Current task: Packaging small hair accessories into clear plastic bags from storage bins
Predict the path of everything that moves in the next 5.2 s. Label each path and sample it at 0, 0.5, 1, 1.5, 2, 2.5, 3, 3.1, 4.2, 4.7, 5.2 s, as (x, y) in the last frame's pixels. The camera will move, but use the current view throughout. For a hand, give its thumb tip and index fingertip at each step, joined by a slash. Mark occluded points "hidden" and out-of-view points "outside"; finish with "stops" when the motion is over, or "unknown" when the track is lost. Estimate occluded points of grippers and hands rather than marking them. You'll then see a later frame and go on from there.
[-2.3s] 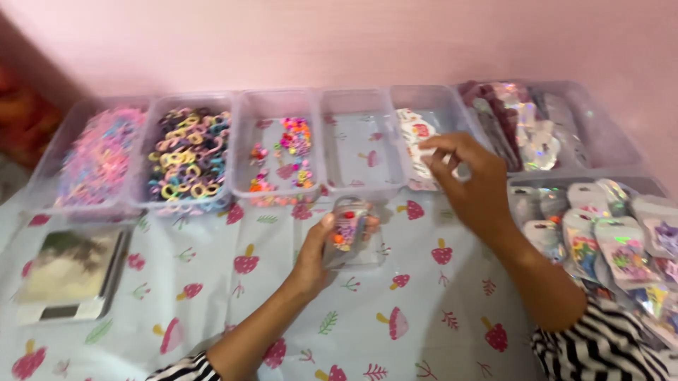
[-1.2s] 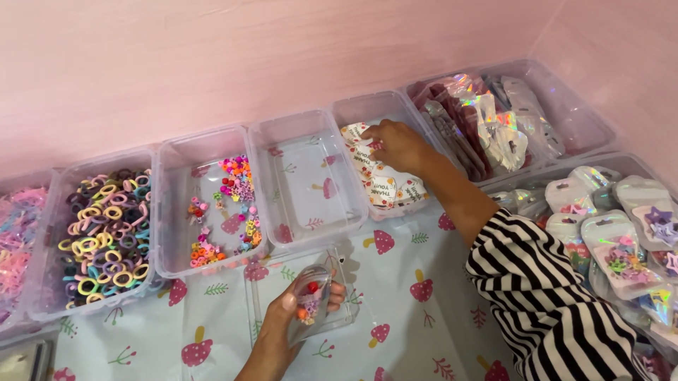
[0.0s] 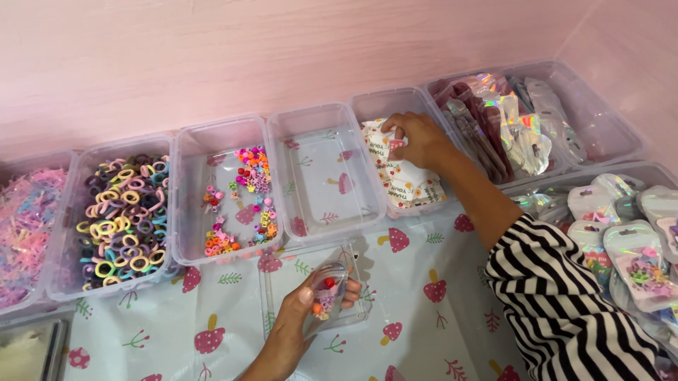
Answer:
clear bag of colorful hair clips: (324, 296) (328, 294) (321, 302) (322, 298) (319, 301) (314, 299) (320, 294) (322, 293) (325, 299) (341, 234) (505, 233)
small pink thank-you card: (397, 144) (386, 132) (317, 281) (319, 280) (322, 290) (319, 290) (325, 287) (326, 287) (334, 285) (349, 217) (503, 213)
left hand: (309, 287)/(350, 274) (307, 284)/(354, 277) (303, 282)/(352, 279) (303, 281)/(350, 275) (301, 278)/(349, 269) (289, 276)/(342, 268) (296, 286)/(346, 274) (316, 286)/(336, 268) (319, 284)/(327, 282) (328, 290)/(330, 257) (344, 301)/(353, 268)
right hand: (391, 158)/(384, 135) (396, 120)/(386, 113) (332, 262)/(316, 270) (328, 268)/(316, 273) (332, 276)/(308, 288) (335, 273)/(320, 269) (333, 276)/(325, 276) (333, 276)/(326, 270) (331, 282)/(315, 273) (366, 208)/(362, 194) (539, 217)/(545, 198)

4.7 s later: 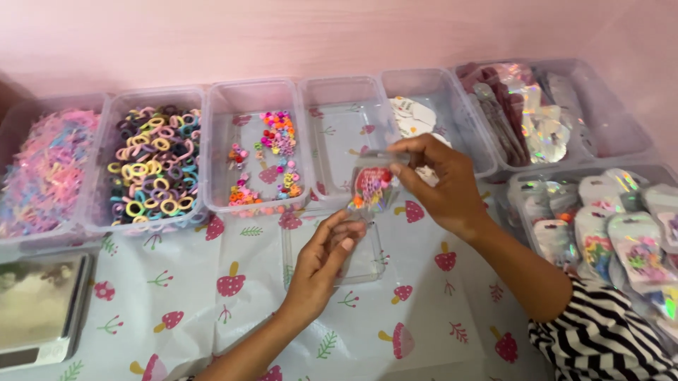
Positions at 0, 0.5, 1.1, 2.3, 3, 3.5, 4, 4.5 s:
clear bag of colorful hair clips: (374, 183) (525, 195) outside (628, 328) (628, 328) (628, 328) hidden hidden
small pink thank-you card: (372, 179) (514, 188) outside (575, 314) hidden hidden hidden hidden
empty holographic zip bag: hidden hidden hidden hidden (557, 117) (565, 112) (508, 63) (350, 219)
left hand: (348, 242)/(351, 213) (362, 254)/(370, 227) (346, 235)/(348, 210) (329, 238)/(334, 218) (281, 241)/(280, 241) (310, 249)/(308, 235) (334, 234)/(338, 218) (334, 242)/(332, 199)
right hand: (394, 166)/(392, 153) (552, 189)/(560, 172) outside (610, 143)/(601, 144) (547, 135)/(574, 101) (565, 127)/(580, 94) (495, 79)/(521, 42) (339, 235)/(335, 189)

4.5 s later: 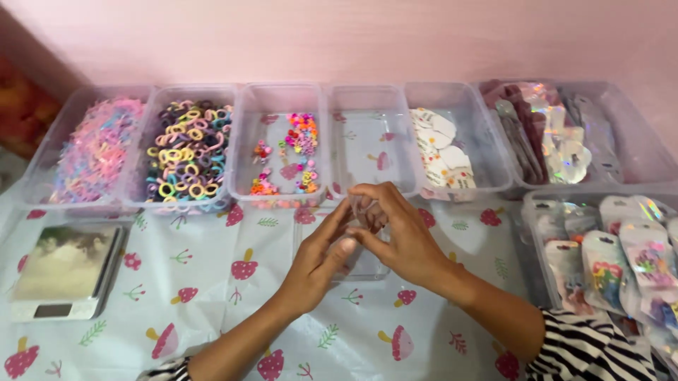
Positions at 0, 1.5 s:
empty holographic zip bag: (363, 219) (346, 231)
left hand: (346, 239)/(348, 198) (334, 222)/(349, 204)
right hand: (351, 233)/(352, 188) (357, 232)/(353, 224)

